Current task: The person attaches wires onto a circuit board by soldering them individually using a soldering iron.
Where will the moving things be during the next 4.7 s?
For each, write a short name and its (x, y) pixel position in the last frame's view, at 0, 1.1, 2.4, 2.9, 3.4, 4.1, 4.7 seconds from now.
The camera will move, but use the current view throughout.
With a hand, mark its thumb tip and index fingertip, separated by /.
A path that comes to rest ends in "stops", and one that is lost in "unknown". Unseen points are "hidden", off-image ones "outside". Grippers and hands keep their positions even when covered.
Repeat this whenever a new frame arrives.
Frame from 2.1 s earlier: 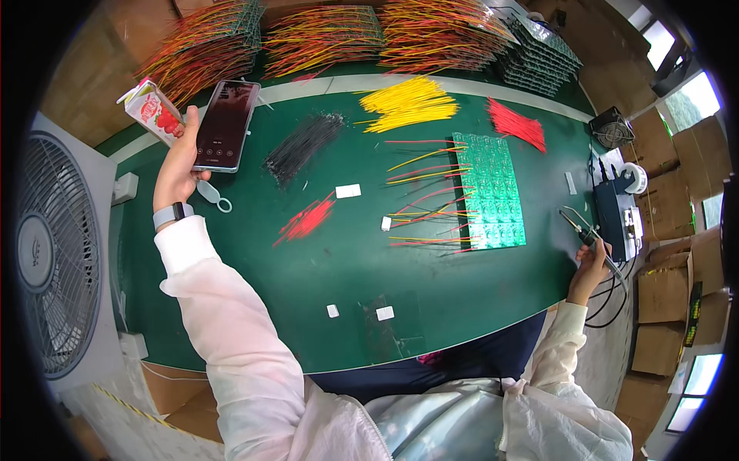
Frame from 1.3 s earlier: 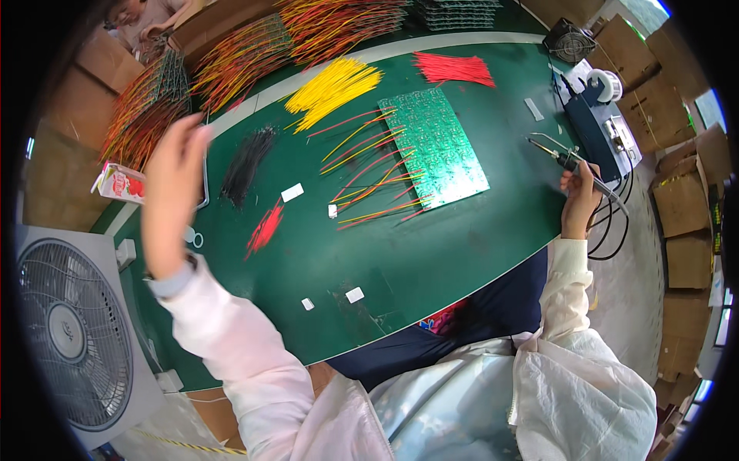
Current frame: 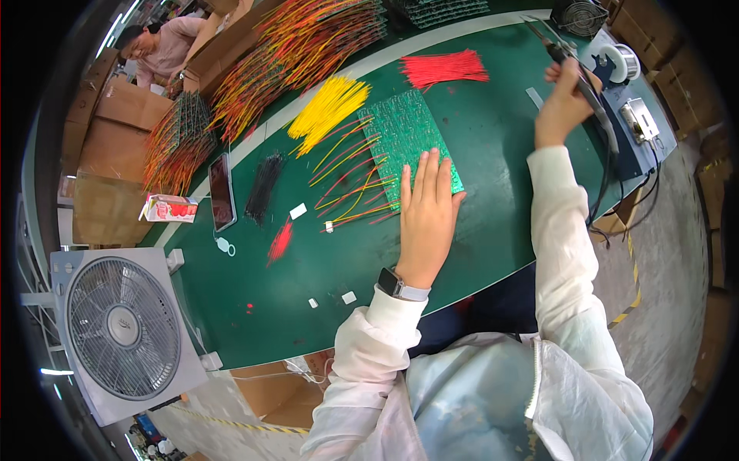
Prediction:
soldering iron: (561, 55) (528, 55) (514, 53) (520, 61) (506, 62) (464, 119) (480, 142)
left hand: (460, 193)/(447, 160) (551, 277)/(556, 270) (271, 232)/(267, 229) (287, 189)/(287, 182) (388, 114)/(384, 113) (388, 161)/(385, 156) (389, 155)/(382, 152)
right hand: (569, 58)/(566, 63) (515, 49)/(521, 54) (511, 49)/(517, 54) (509, 50)/(513, 56) (496, 53)/(502, 61) (478, 123)/(478, 109) (503, 140)/(502, 122)

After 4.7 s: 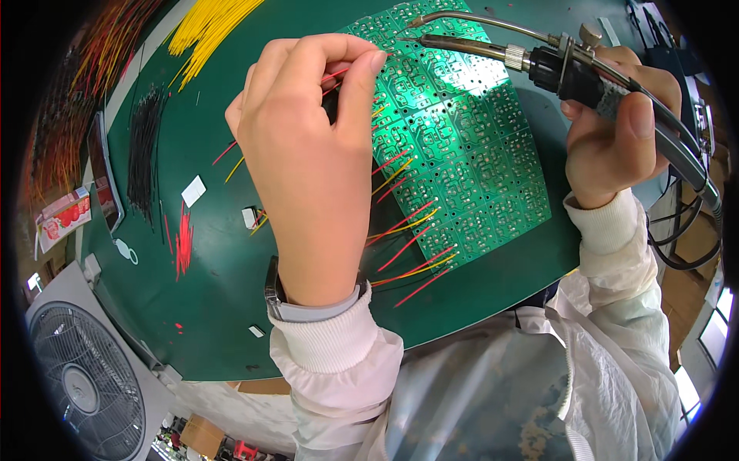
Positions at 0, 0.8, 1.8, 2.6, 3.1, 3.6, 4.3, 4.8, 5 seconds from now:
soldering iron: (566, 74) (554, 78) (548, 83) (554, 83) (561, 28) (573, 46) (567, 149) (557, 152) (555, 155)
short red wire: (341, 75) (344, 71) (352, 72) (358, 71) (357, 61) stops
left hand: (367, 60)/(351, 54) (366, 62)/(352, 58) (368, 60)/(358, 57) (369, 61)/(358, 56) (157, 211)/(155, 207) (132, 202)/(130, 202) (392, 105)/(382, 98) stops
right hand: (626, 98)/(608, 59) (633, 110)/(596, 58) (621, 116)/(596, 67) (626, 117)/(602, 68) (621, 47)/(593, 20) (638, 71)/(608, 35) (639, 191)/(617, 134) (640, 196)/(625, 131) (633, 199)/(616, 133)

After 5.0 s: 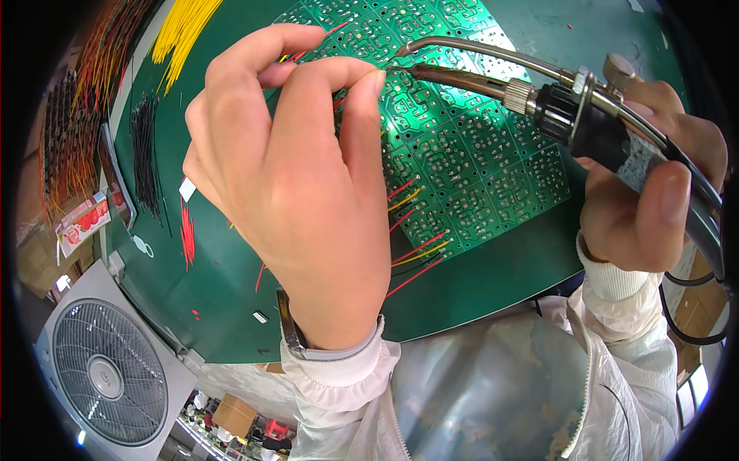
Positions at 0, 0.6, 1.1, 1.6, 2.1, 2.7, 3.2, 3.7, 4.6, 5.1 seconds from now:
soldering iron: (577, 121) (563, 116) (555, 117) (563, 116) (562, 115) (559, 116) (565, 115) (603, 97) (620, 108) (622, 164)
short red wire: (339, 103) (333, 104) (330, 105) (333, 102) (336, 103) (335, 104) (338, 104) (364, 67) stops
short red wire: hidden hidden hidden hidden hidden hidden hidden hidden (180, 228) (404, 135)
left hand: (362, 77)/(351, 73) (364, 79)/(346, 75) (362, 80)/(348, 73) (361, 79)/(352, 71) (362, 77)/(353, 70) (360, 78)/(351, 71) (362, 80)/(353, 72) (183, 198)/(173, 185) (169, 231)/(166, 220) (378, 136)/(385, 126)
right hand: (677, 183)/(651, 94) (648, 162)/(637, 86) (628, 148)/(629, 92) (601, 128)/(629, 90) (629, 146)/(637, 93) (632, 149)/(636, 90) (622, 147)/(632, 92) (674, 134)/(648, 84) (692, 146)/(656, 91) (688, 218)/(665, 147)

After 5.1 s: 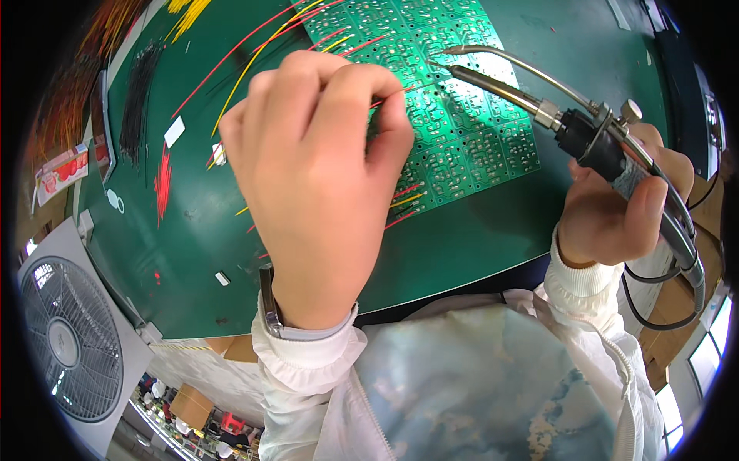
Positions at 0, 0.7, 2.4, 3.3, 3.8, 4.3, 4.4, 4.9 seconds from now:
soldering iron: (589, 142) (569, 149) (559, 161) (557, 162) (561, 162) (573, 161) (577, 159) (588, 153)
short red wire: (390, 98) (363, 107) (368, 102) (369, 103) (369, 103) (374, 101) (382, 96) (378, 103)
right hand: (654, 189)/(631, 129) (628, 189)/(617, 119) (618, 240)/(605, 151) (626, 244)/(610, 143) (626, 248)/(609, 143) (638, 237)/(617, 158) (641, 224)/(618, 160) (650, 202)/(629, 143)

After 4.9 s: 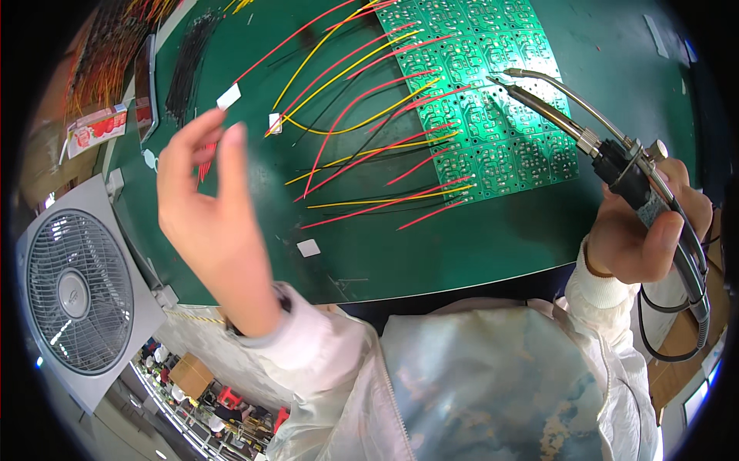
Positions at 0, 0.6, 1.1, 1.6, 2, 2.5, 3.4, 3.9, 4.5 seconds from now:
soldering iron: (621, 168) (620, 165) (625, 185) (621, 220) (611, 218) (605, 218) (605, 222) stops
short red wire: hidden (217, 126) (317, 166) (458, 142) (457, 141) (461, 141) (477, 135) stops
left hand: (239, 122)/(226, 106) (209, 117)/(205, 118) (286, 151)/(284, 127) (434, 138)/(448, 129) (436, 139)/(447, 131) (435, 138)/(451, 131) (438, 138)/(460, 137) stops
right hand: (671, 218)/(658, 164) (665, 210)/(657, 160) (663, 237)/(660, 183) (662, 289)/(659, 212) (657, 286)/(646, 217) (649, 283)/(644, 214) (646, 301)/(647, 223) (646, 294)/(644, 220) (639, 292)/(636, 218)

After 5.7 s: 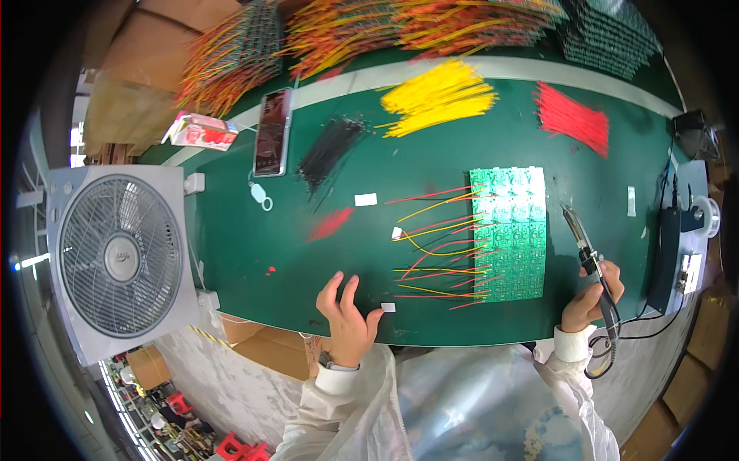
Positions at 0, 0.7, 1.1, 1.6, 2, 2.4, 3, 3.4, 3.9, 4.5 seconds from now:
soldering iron: (590, 260) (585, 246) (590, 245) (590, 248) (593, 238) (592, 235) (601, 242) stops
left hand: (385, 305)/(357, 277) (401, 287)/(369, 255) (402, 289)/(370, 256) (402, 290)/(365, 258) (400, 284)/(366, 254) (403, 285)/(370, 253) (403, 286)/(367, 256) (405, 293)/(368, 262) stops
right hand: (596, 286)/(602, 267) (590, 260)/(592, 245) (598, 263)/(598, 247) (599, 266)/(602, 250) (601, 258)/(605, 243) (602, 255)/(602, 240) (610, 261)/(612, 246) (615, 268)/(616, 252) stops

